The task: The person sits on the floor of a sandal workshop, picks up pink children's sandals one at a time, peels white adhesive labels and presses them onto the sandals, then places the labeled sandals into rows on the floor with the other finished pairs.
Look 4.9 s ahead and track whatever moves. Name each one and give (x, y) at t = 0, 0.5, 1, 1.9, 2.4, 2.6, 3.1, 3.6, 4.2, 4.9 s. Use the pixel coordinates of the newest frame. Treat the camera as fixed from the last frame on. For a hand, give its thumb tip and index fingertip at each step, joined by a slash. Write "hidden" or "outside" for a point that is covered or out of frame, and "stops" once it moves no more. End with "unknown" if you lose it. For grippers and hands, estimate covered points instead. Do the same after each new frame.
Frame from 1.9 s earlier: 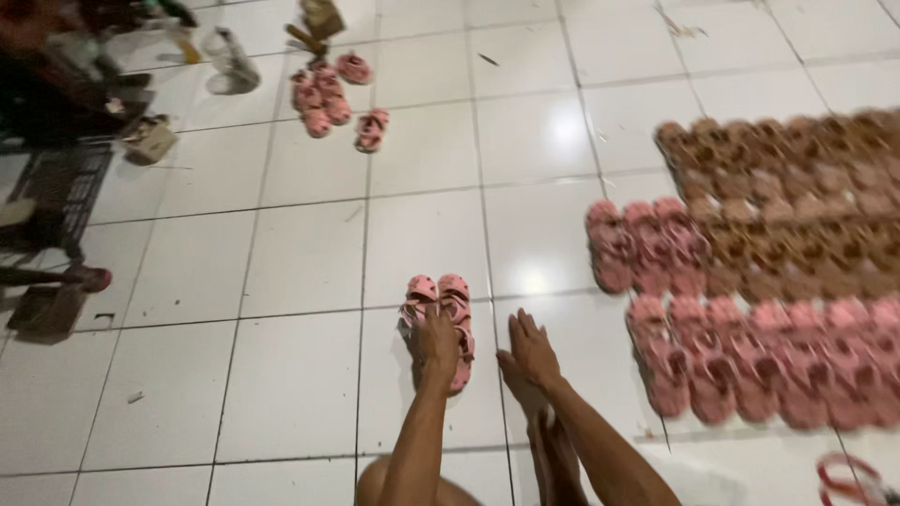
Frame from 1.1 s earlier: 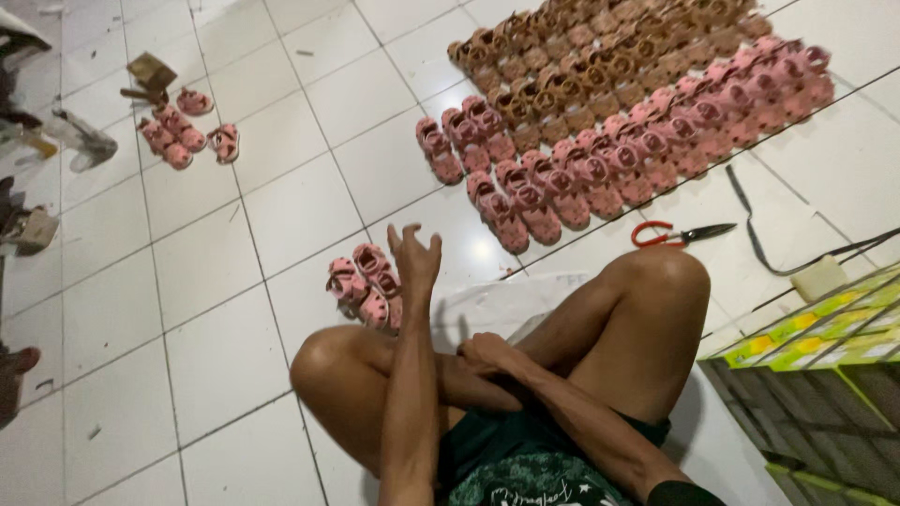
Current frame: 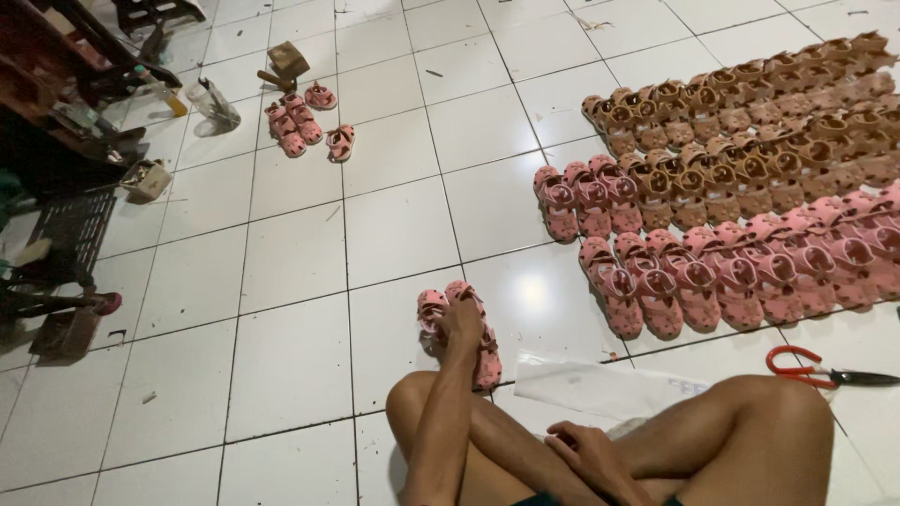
white label backing sheet: (605, 389) (605, 389) (605, 389) (605, 389) (605, 389) (605, 389) (605, 389) (605, 389) (637, 398) (607, 390)
left hand: (476, 315)/(470, 307) (488, 311)/(485, 298) (553, 390)/(555, 376) (541, 393)/(558, 384) (717, 432)/(733, 413) (696, 421)/(706, 403) (513, 382)/(517, 367) (533, 388)/(533, 377) (590, 398)/(579, 372) (555, 392)/(548, 372)
right hand: (552, 439)/(553, 433) (559, 426)/(558, 420) (557, 401)/(554, 402) (721, 423)/(733, 419) (646, 442)/(647, 436) (639, 444)/(640, 438) (643, 413)/(645, 403) (649, 412)/(654, 401) (644, 413)/(653, 409) (637, 376)/(639, 351)

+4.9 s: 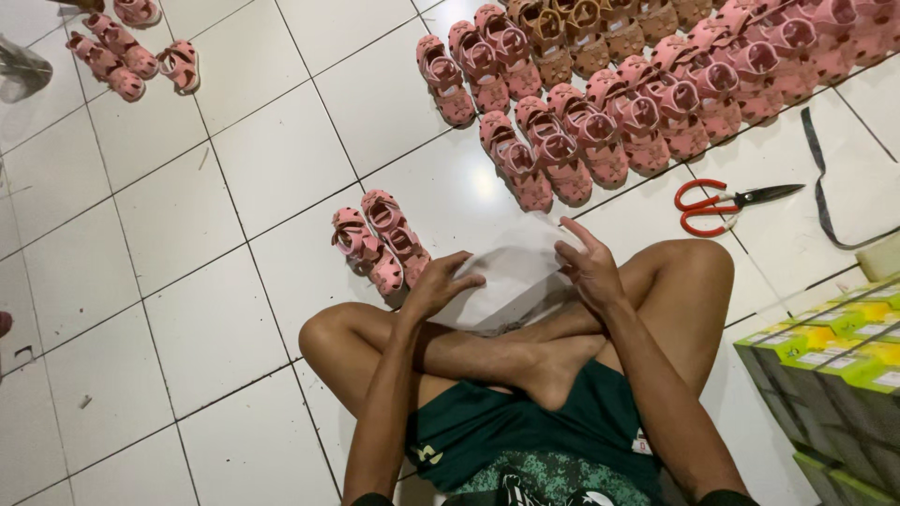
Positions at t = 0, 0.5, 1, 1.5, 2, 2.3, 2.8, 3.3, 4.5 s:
pink child's sandal with white sole: (411, 257) (411, 257) (411, 257) (420, 263) (427, 243) (435, 265) (454, 249) (452, 244) (446, 267)
pink child's sandal with white sole: (384, 215) (384, 215) (384, 215) (381, 207) (422, 175) (428, 167) (430, 144) (424, 134) (425, 222)
white label backing sheet: (506, 273) (501, 305) (481, 358) (477, 363) (476, 365) (483, 351) (489, 341) (489, 344) (488, 355)
left hand: (485, 281)/(477, 262) (471, 341)/(466, 298) (529, 300)/(510, 275) (404, 226)/(392, 208) (407, 206)/(407, 203) (434, 223)/(436, 218) (450, 207)/(451, 202) (452, 203)/(452, 195) (504, 259)/(480, 241)
right hand: (561, 244)/(565, 218) (575, 256)/(613, 216) (541, 289)/(559, 232) (542, 284)/(556, 238) (539, 284)/(552, 239) (537, 281)/(552, 236) (537, 280)/(550, 235) (537, 279)/(551, 234) (544, 296)/(550, 244)

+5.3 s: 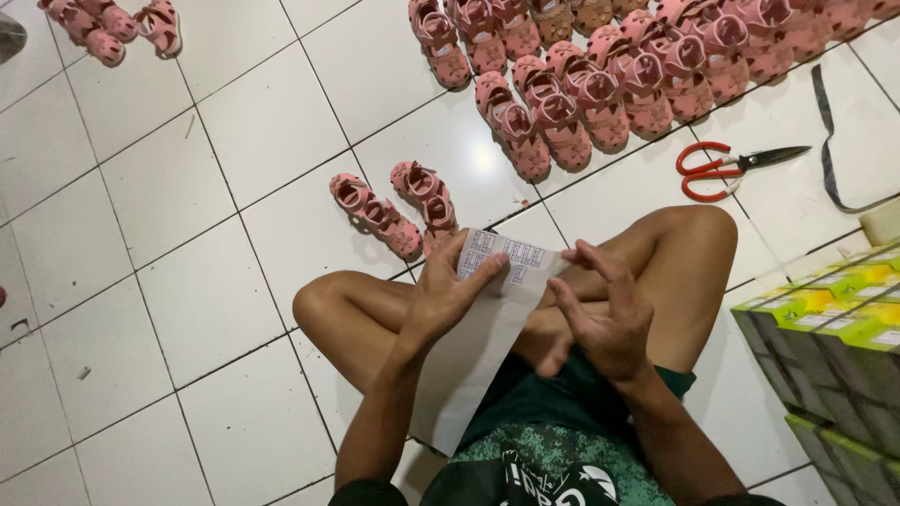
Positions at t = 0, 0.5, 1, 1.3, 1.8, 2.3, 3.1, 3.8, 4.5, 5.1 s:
white label backing sheet: (478, 335) (481, 345) (479, 346) (481, 350) (476, 354) (483, 350) (480, 350) (485, 352) (500, 341) (505, 344)
left hand: (504, 257)/(498, 256) (510, 260)/(506, 259) (507, 261)/(512, 249) (517, 260)/(519, 269) (518, 264)/(514, 273) (516, 255)/(513, 271) (513, 256)/(511, 263) (517, 259)/(515, 254) (540, 246)/(531, 241) (546, 239)/(519, 206)
right hand: (551, 281)/(581, 241) (533, 283)/(548, 254) (559, 272)/(599, 220) (535, 273)/(568, 229) (526, 282)/(550, 241) (532, 271)/(561, 232) (532, 275)/(558, 234) (531, 276)/(559, 233) (588, 232)/(625, 187) (593, 235)/(635, 190)

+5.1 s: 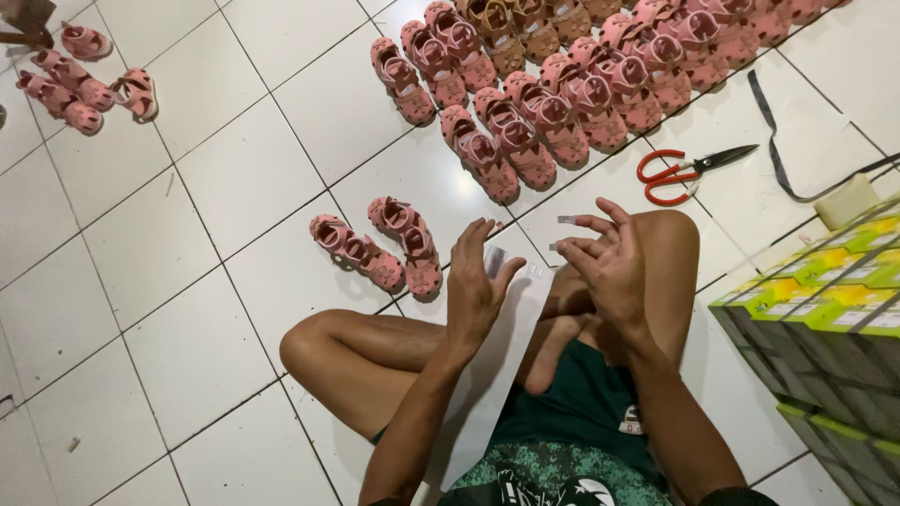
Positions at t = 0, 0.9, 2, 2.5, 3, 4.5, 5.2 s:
pink child's sandal with white sole: (422, 267) (422, 267) (422, 267) (422, 267) (422, 267) (483, 270) (519, 284)
white label backing sheet: (488, 363) (477, 382) stops
small white printed label: (567, 219) (567, 220) (547, 222) (535, 236) (538, 242) hidden (512, 208)
small white printed label: (555, 246) hidden hidden (527, 273) (536, 268) hidden hidden
left hand: (518, 256)/(489, 227) (513, 262)/(521, 250) (496, 255)/(524, 252) (497, 259)/(527, 273) (528, 277)/(527, 268) (447, 284)/(445, 250) (491, 283)/(496, 270)
right hand: (565, 247)/(599, 201) (541, 264)/(588, 226) (538, 277)/(578, 215) (543, 275)/(566, 215) (553, 265)/(568, 219) (523, 244)/(504, 239) (547, 219)/(523, 208)

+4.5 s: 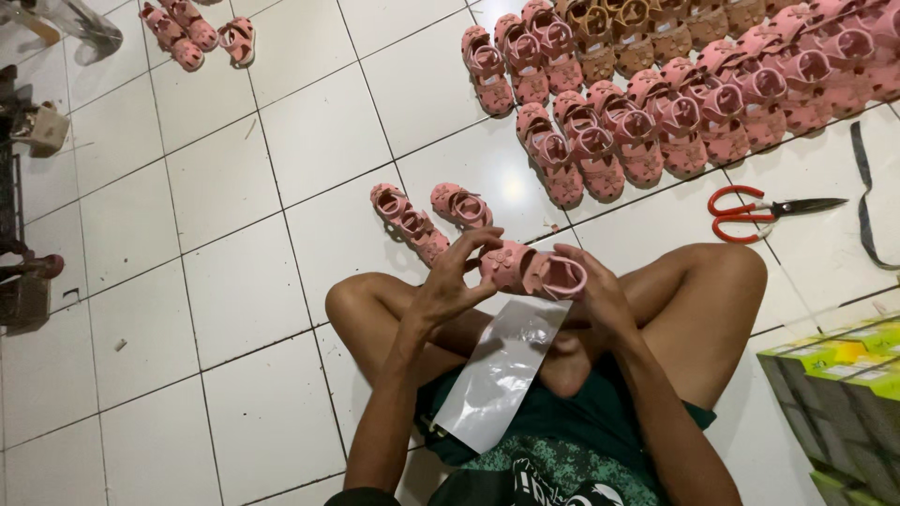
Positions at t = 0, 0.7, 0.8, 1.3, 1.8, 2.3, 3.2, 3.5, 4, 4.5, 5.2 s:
pink child's sandal with white sole: (532, 271) (565, 293) (564, 283) (604, 188) (629, 231) (638, 231) (579, 246) (575, 256) (576, 250) (574, 251) (505, 259)
small white printed label: hidden (573, 217) (576, 217) (608, 229) (639, 240) (670, 252) (642, 214) (647, 219) (620, 231) (613, 232) (658, 230)
small white printed label: hidden hidden hidden hidden (616, 287) (655, 273) (617, 228) (618, 242) (587, 268) (601, 270) (625, 273)
left hand: (493, 278)/(498, 244) (537, 286)/(542, 275) (528, 274)/(537, 264) (559, 269)/(554, 238) (574, 229)/(550, 208) (647, 246)/(610, 223) (559, 239)/(568, 230) (548, 249)/(561, 235) (577, 286)/(542, 214) (569, 281)/(542, 218) (471, 266)/(563, 241)
right hand: (575, 255)/(555, 247) (608, 234)/(584, 220) (595, 250)/(589, 217) (554, 273)/(585, 237) (648, 273)/(633, 259) (748, 287)/(700, 255) (627, 265)/(666, 221) (667, 269)/(679, 224) (603, 273)/(651, 228) (589, 274)/(644, 227) (644, 287)/(698, 234)

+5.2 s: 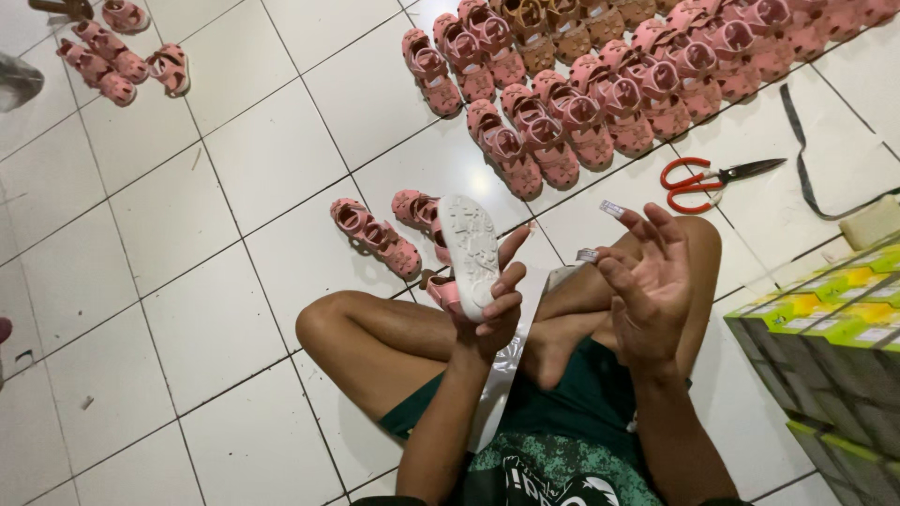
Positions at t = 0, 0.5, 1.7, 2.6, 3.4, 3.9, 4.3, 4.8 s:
pink child's sandal with white sole: (467, 257) (481, 256) (523, 244) stops
small white printed label: (612, 208) (606, 210) (561, 210) hidden hidden hidden hidden (562, 218)
left hand: (438, 268)/(524, 231) (478, 270)/(543, 248) (521, 273)/(507, 222) (523, 269)/(505, 225) (523, 266)/(510, 226) (524, 261)/(513, 230) (519, 260)/(512, 236) (521, 260)/(517, 238)
right hand: (606, 265)/(649, 207) (603, 265)/(644, 208) (546, 261)/(586, 198) (548, 259)/(580, 196) (548, 259)/(580, 194) (547, 261)/(579, 194) (548, 261)/(581, 198) (547, 260)/(584, 201)

